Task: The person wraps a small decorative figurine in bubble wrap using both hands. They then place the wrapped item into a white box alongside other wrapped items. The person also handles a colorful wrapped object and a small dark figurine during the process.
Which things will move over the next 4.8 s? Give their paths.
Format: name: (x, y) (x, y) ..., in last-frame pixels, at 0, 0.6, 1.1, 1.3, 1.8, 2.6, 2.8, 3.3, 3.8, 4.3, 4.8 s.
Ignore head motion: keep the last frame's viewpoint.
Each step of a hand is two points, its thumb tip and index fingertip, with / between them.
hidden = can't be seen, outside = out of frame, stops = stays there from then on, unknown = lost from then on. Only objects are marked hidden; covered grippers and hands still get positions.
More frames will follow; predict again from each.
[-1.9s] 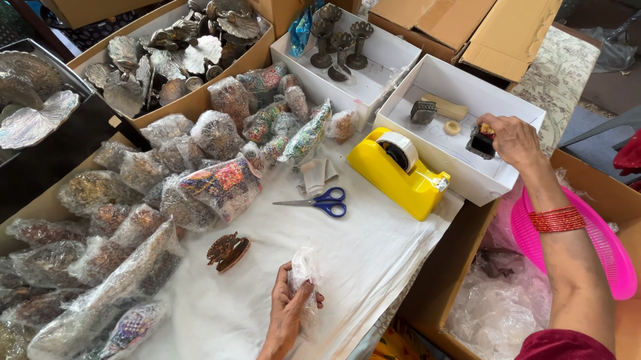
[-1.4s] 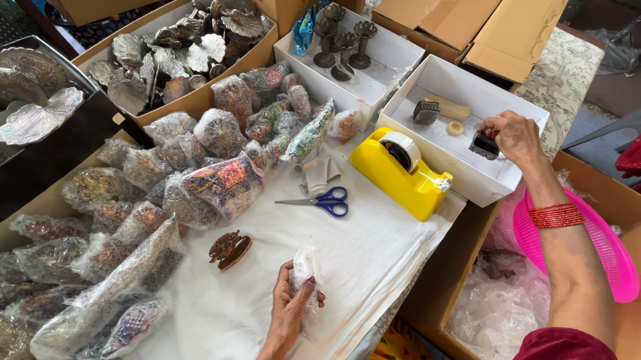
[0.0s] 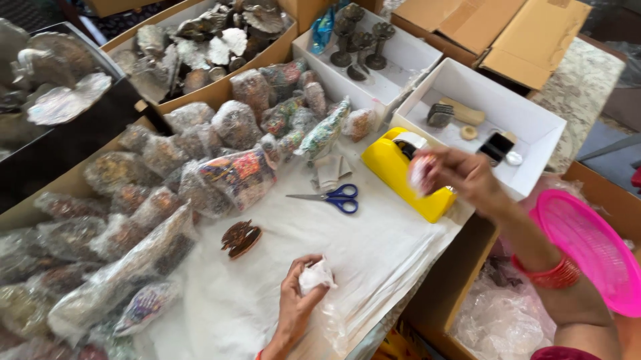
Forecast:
clear plastic bag: (319, 285) (302, 293) (301, 295) (303, 294) (304, 295) (303, 295) (304, 296) (306, 304) (305, 309) (299, 316) (302, 303)
red and yellow thread bundle in clear plastic: (424, 173) (319, 251) (313, 248) (315, 248) (315, 248) (314, 249) (322, 242) (327, 238) (329, 235) (328, 261) (291, 249)
left hand: (327, 284)/(320, 262) (310, 266)/(306, 255) (300, 263)/(305, 263) (298, 262)/(303, 263) (296, 263)/(299, 259) (283, 262)/(285, 261) (281, 262)/(284, 262) (285, 259)/(289, 260) (283, 260)/(288, 260) (309, 265)/(303, 255) (284, 259)/(289, 267)
right hand: (437, 172)/(422, 156) (326, 253)/(323, 235) (323, 232)/(313, 232) (325, 229)/(315, 232) (323, 232)/(321, 230) (327, 250)/(326, 250) (340, 234)/(340, 230) (343, 222)/(341, 210) (343, 219)/(336, 212) (320, 238)/(310, 231) (327, 264)/(320, 261)

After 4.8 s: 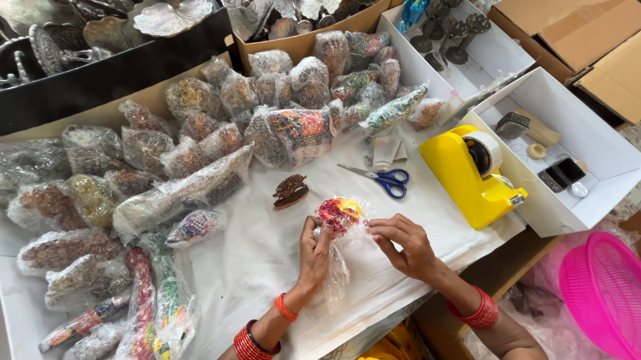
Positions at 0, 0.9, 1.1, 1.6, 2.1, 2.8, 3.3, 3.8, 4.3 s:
red and yellow thread bundle in clear plastic: (340, 214) (349, 213) (354, 214) (365, 220) (385, 199) (395, 207) (393, 213) (399, 213) (390, 210)
left hand: (329, 223)/(331, 231) (337, 228)/(322, 217) (342, 231)/(323, 204) (357, 239)/(354, 216) (334, 225)/(325, 203) (334, 222)/(327, 204) (337, 224)/(330, 206) (341, 227)/(336, 209) (346, 231)/(341, 210)
right hand: (375, 238)/(370, 233) (395, 210)/(388, 208) (393, 213)/(399, 207) (375, 228)/(384, 201) (411, 203)/(427, 190) (422, 204)/(438, 190) (411, 206)/(426, 195) (414, 207)/(418, 192) (406, 206)/(417, 198)

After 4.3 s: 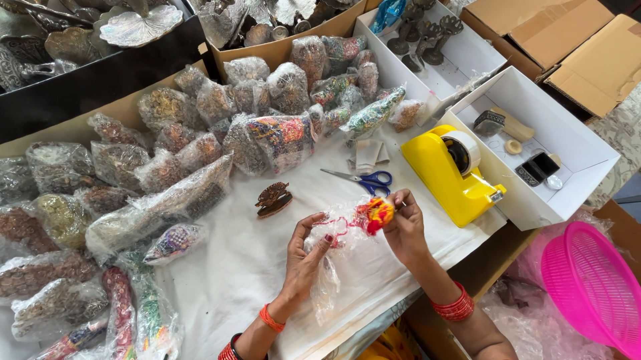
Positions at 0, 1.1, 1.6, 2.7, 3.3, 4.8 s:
clear plastic bag: (324, 282) (322, 288) (316, 290) (318, 294) (330, 302) (326, 292)
red and yellow thread bundle in clear plastic: (373, 215) (344, 231) (341, 239) (336, 246) (378, 251) (554, 163)
left hand: (330, 238)/(325, 218) (341, 252)/(331, 216) (332, 240)/(334, 222) (337, 245)/(338, 220) (361, 269)/(330, 209) (355, 259)/(357, 245)
right hand: (388, 210)/(399, 201) (360, 250)/(357, 231) (373, 245)/(369, 244) (352, 270)/(350, 257) (394, 255)/(374, 248) (560, 166)/(548, 155)

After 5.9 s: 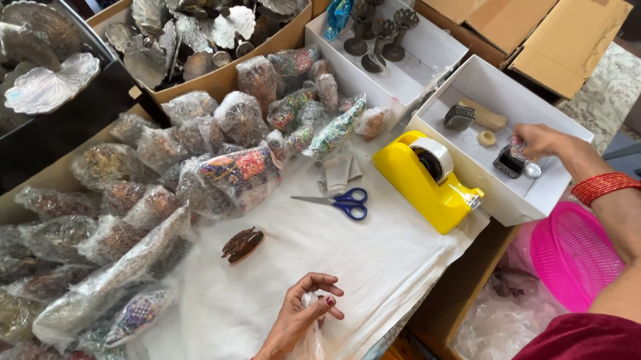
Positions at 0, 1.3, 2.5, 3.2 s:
red and yellow thread bundle in clear plastic: (518, 147) (542, 158) (542, 158) hidden
small dark ornate metal trinket: (459, 117) (462, 120) (476, 119) (459, 136)
right hand: (525, 153)/(518, 141) (451, 123)/(457, 103) (476, 118)/(475, 108) (499, 182)/(512, 135)

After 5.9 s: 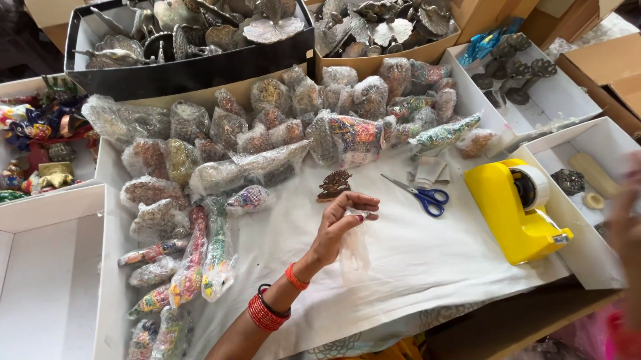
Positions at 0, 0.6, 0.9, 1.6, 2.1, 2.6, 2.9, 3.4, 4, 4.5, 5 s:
clear plastic bag: (354, 245) (339, 251) (338, 244) (327, 237) (332, 253) (326, 251) (329, 251) (342, 247) (333, 241) (341, 232) (338, 232)
left hand: (357, 219)/(369, 203) (328, 211)/(338, 194) (304, 214)/(327, 208) (300, 225)/(299, 221) (315, 236)/(315, 231) (302, 230)/(303, 221) (305, 235)/(302, 216) (334, 235)/(337, 219) (317, 222)/(319, 214) (335, 230)/(333, 219) (326, 223)/(327, 219)
right hand: (589, 192)/(594, 187) (368, 218)/(365, 213) (371, 213)/(369, 211) (385, 208)/(383, 208) (355, 232)/(348, 208) (357, 222)/(354, 215) (358, 223)/(355, 218) (358, 226)/(354, 222) (361, 227)/(360, 221) (354, 238)/(345, 233) (360, 233)/(356, 231)

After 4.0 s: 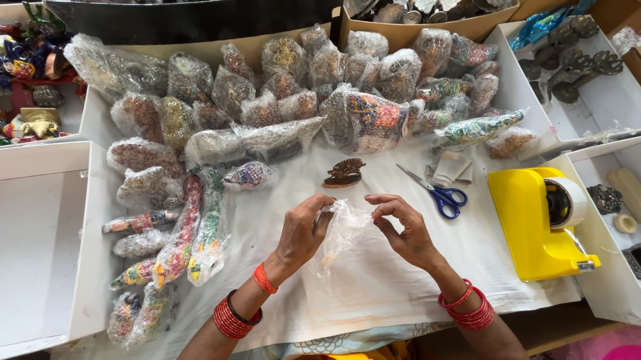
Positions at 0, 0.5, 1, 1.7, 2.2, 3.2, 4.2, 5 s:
clear plastic bag: (343, 234) (353, 226) (350, 225) (350, 236) (355, 244) (354, 234) (351, 231) (348, 216)
left hand: (328, 211)/(330, 202) (346, 222)/(346, 210) (337, 213)/(339, 210) (348, 228)/(352, 217) (346, 234)/(348, 229) (345, 223)/(335, 206) (348, 218)/(341, 199) (323, 196)/(317, 182)
right hand: (376, 221)/(375, 215) (366, 234)/(357, 228) (373, 228)/(370, 226) (363, 243)/(360, 234) (362, 252)/(366, 222) (374, 232)/(373, 213) (373, 235)/(375, 229) (386, 233)/(388, 228)

